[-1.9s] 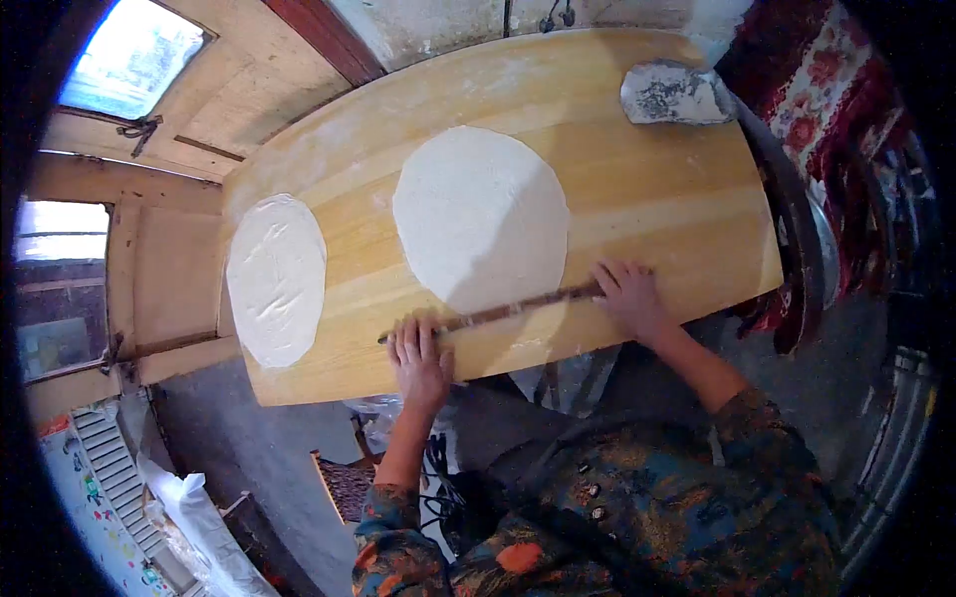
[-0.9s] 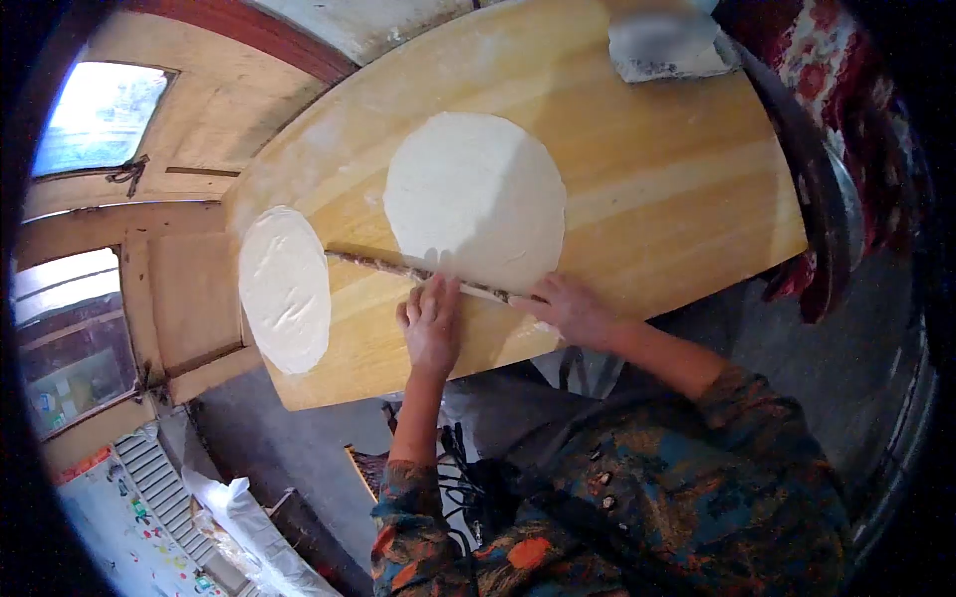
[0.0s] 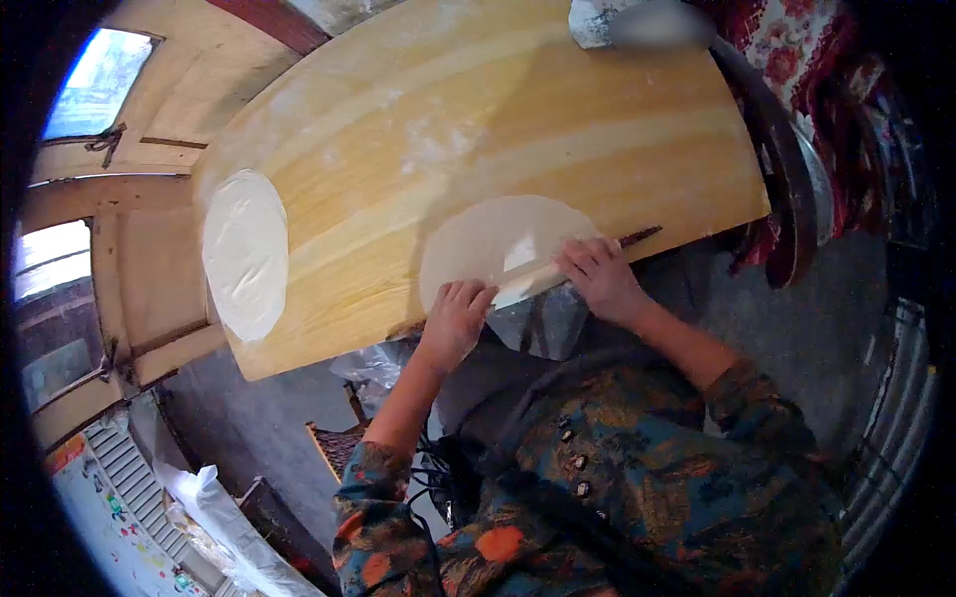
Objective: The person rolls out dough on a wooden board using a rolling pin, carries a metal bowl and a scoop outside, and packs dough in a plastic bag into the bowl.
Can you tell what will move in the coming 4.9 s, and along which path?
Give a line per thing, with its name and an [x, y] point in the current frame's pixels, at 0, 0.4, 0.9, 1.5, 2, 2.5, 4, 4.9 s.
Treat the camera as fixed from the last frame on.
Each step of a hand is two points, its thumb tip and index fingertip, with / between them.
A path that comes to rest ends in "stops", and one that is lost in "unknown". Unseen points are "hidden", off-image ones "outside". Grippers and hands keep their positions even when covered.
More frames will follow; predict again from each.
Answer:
dark wooden rolling pin: [526, 278] [487, 232] [414, 94] [369, 33] [408, 124] [392, 195] [478, 163] [379, 31]
large round dough sheet: [508, 249] [475, 215] [410, 93] [365, 29] [377, 75] [406, 128] [464, 128] [376, 28]
left hand: [485, 311]/[495, 291] [434, 270]/[423, 233] [350, 116]/[321, 99] [306, 78]/[295, 71] [335, 192]/[305, 172] [357, 241]/[332, 237] [437, 202]/[435, 166] [309, 70]/[296, 63]
right hand: [576, 283]/[564, 256] [540, 234]/[537, 187] [473, 63]/[467, 27] [438, 3]/outside [515, 102]/[515, 67] [521, 233]/[511, 202] [546, 164]/[537, 129] outside

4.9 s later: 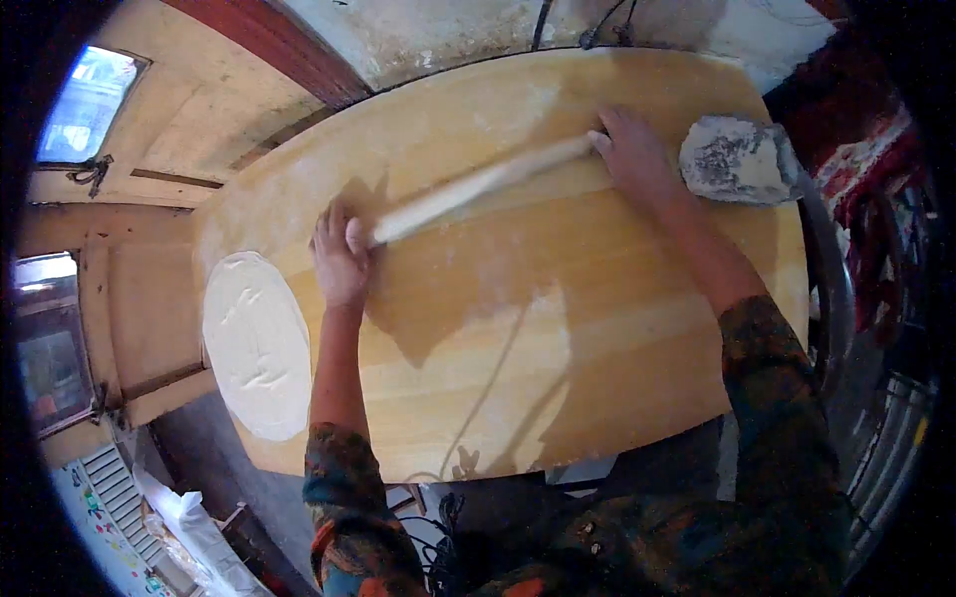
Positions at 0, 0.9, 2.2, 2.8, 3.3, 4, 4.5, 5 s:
dark wooden rolling pin: [478, 184] [566, 546] [591, 345] [586, 464] [572, 391] [531, 289] [570, 510] [533, 444]
large round dough sheet: [478, 184] [553, 433] [600, 282] [587, 448] [567, 362] [532, 253] [566, 426] [600, 374]
left hand: [357, 225]/[334, 199] [456, 552]/[428, 550] [552, 340]/[544, 300] [540, 510]/[534, 485] [503, 429]/[487, 387] [404, 355]/[369, 327] [444, 544]/[400, 535] [539, 437]/[524, 420]
right hand: [597, 140]/[603, 107] [676, 528]/[679, 512] [632, 374]/[634, 348] [634, 475]/[650, 439] [643, 414]/[643, 367] [662, 281]/[684, 237] [669, 514]/[670, 493] [633, 486]/[626, 466]

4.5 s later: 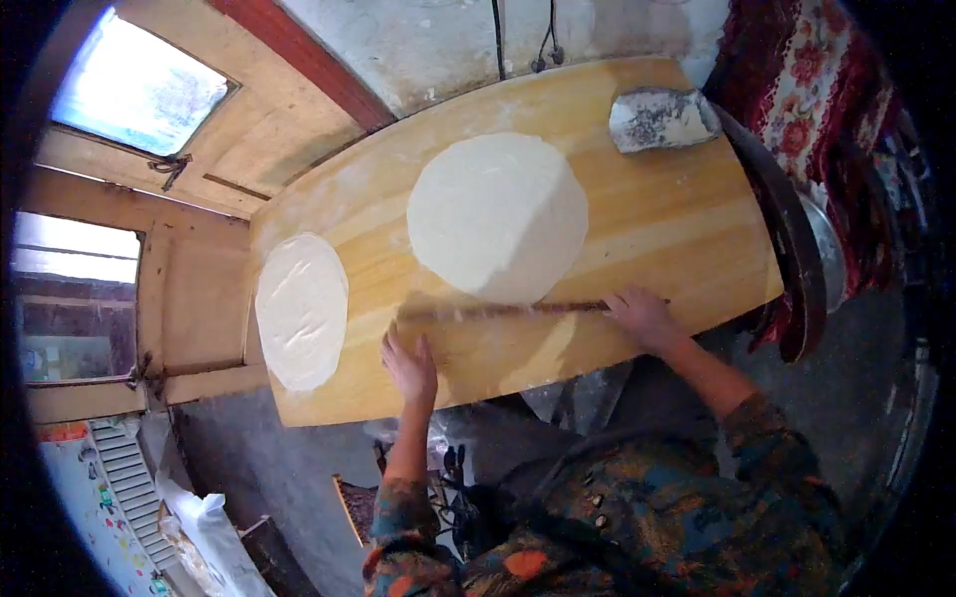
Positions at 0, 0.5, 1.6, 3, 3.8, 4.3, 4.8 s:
dark wooden rolling pin: [523, 309] [476, 223] [514, 210] [487, 226] [490, 240] [463, 284] [448, 268]
large round dough sheet: [497, 218] [506, 178] [516, 168] [478, 197] [465, 184] [484, 235] [484, 215]
left hand: [426, 337]/[394, 323] [483, 228]/[476, 224] [488, 240]/[481, 216] [454, 259]/[436, 225] [425, 282]/[404, 261] [432, 311]/[411, 314] [464, 283]/[460, 261]
right hand: [614, 319]/[606, 296] [563, 275]/[549, 251] [570, 234]/[559, 218] [545, 225]/[535, 201] [578, 226]/[578, 201] [556, 337]/[549, 313] [539, 330]/[524, 310]

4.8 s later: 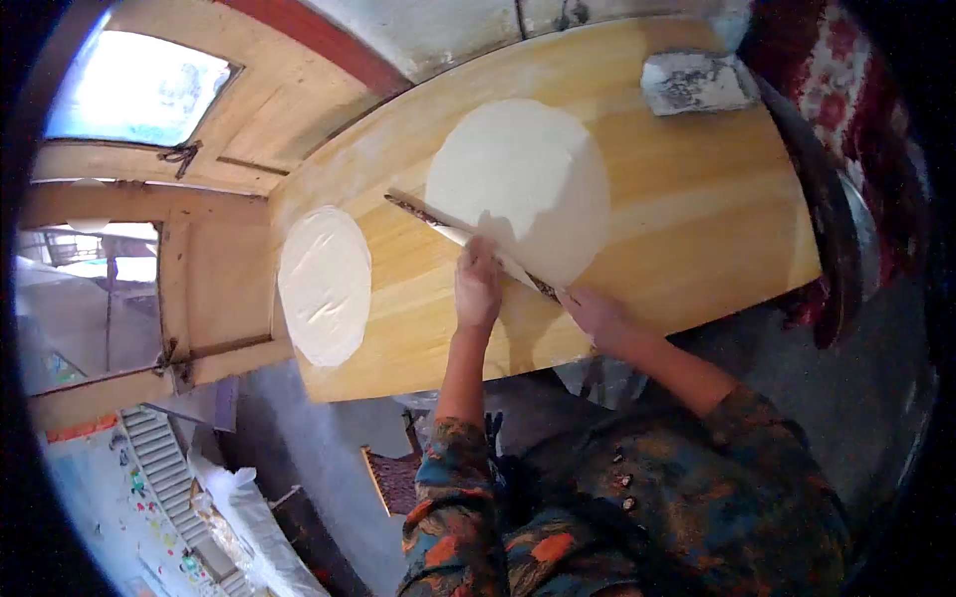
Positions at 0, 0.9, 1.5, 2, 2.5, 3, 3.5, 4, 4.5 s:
dark wooden rolling pin: [480, 249] [547, 248] [511, 187] [487, 125] [506, 146] [555, 291] [497, 214] [505, 217] [496, 212]
large round dough sheet: [517, 194] [532, 199] [505, 179] [485, 120] [488, 126] [530, 198] [527, 174] [537, 169] [522, 158]
left hand: [496, 265]/[492, 242] [515, 262]/[522, 243] [479, 203]/[452, 173] [424, 123]/[404, 106] [442, 195]/[420, 175] [441, 322]/[413, 309] [497, 205]/[487, 198] [508, 234]/[505, 207] [498, 226]/[493, 197]
right hand: [575, 316]/[560, 295] [611, 265]/[599, 247] [553, 169]/[551, 133] [537, 79]/[540, 54] [593, 138]/[595, 109] [655, 316]/[652, 290] [601, 284]/[583, 251] [589, 255]/[576, 240] [538, 106]/[546, 102]

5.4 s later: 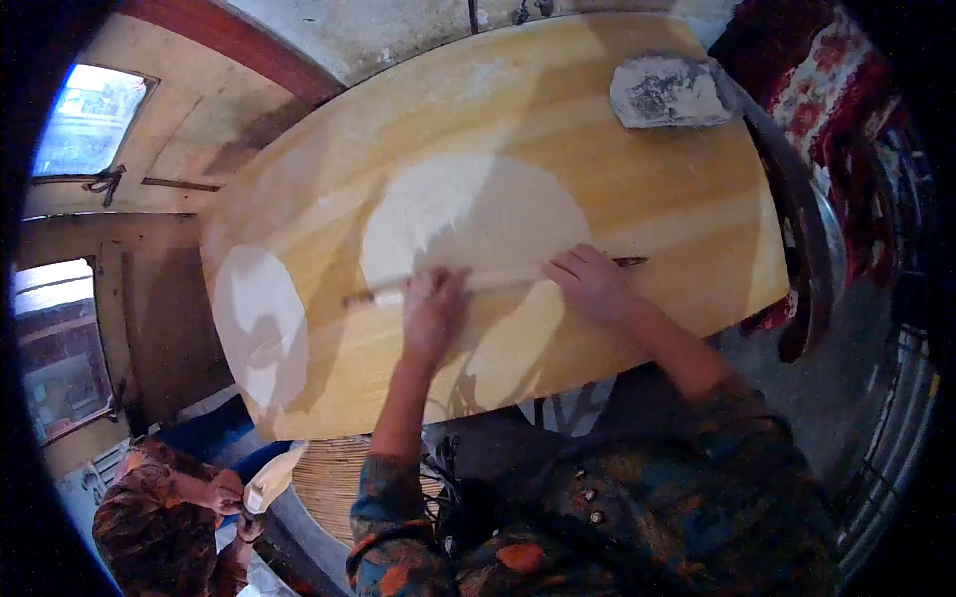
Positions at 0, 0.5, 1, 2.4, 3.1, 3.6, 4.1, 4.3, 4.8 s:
dark wooden rolling pin: [494, 278] [511, 334] [479, 287] [437, 363] [439, 321] [473, 237] [510, 322] [470, 259] [455, 210]
large round dough sheet: [476, 228] [498, 304] [463, 263] [454, 314] [471, 227] [472, 184] [501, 282] [473, 235] [468, 213]
left hand: [461, 299]/[463, 276] [471, 379]/[464, 346] [422, 334]/[400, 299] [404, 388]/[382, 391] [449, 341]/[443, 312] [441, 250]/[436, 231] [468, 377]/[461, 343] [425, 280]/[398, 243] [389, 223]/[369, 193]
right hand: [568, 288]/[548, 265] [558, 347]/[554, 305] [558, 292]/[542, 253] [557, 413]/[545, 392] [542, 362]/[525, 341] [526, 256]/[514, 231] [565, 333]/[567, 285] [524, 231]/[524, 184] [518, 165]/[509, 135]

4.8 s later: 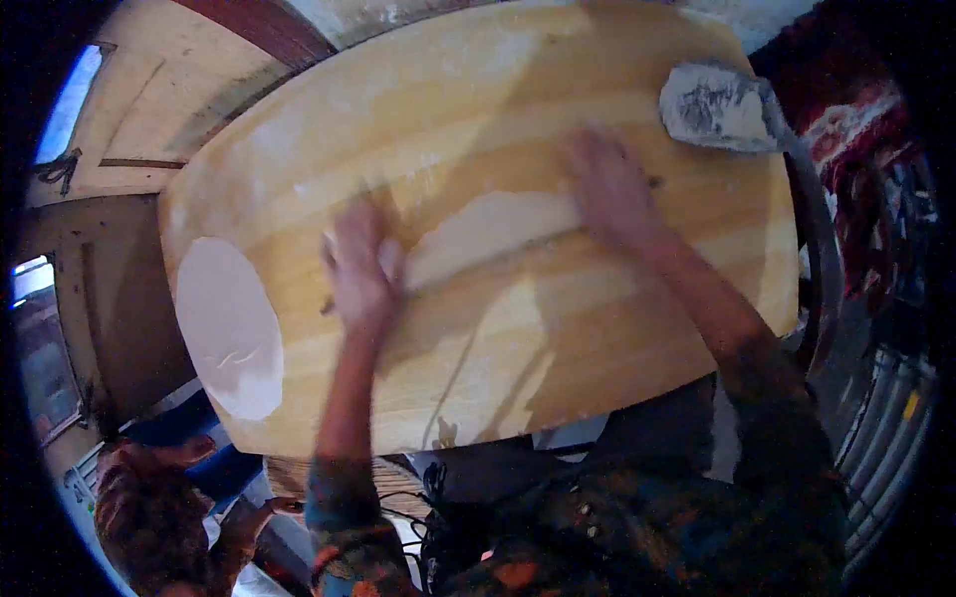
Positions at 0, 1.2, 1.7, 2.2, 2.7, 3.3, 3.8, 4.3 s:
dark wooden rolling pin: [490, 243] [564, 499] [783, 441] [831, 451] [806, 466] [773, 458] [786, 377] [553, 392]
left hand: [394, 252]/[366, 210] [428, 548]/[394, 539] outside/[538, 596] outside outside outside [512, 539]/[479, 516] [479, 449]/[452, 450]
right hand: [575, 188]/[570, 147] [668, 507]/[676, 490] [762, 483]/[771, 468] [790, 479]/[801, 466] [760, 495]/[785, 477] [734, 508]/[762, 488] [750, 452]/[771, 440] [645, 442]/[652, 422]

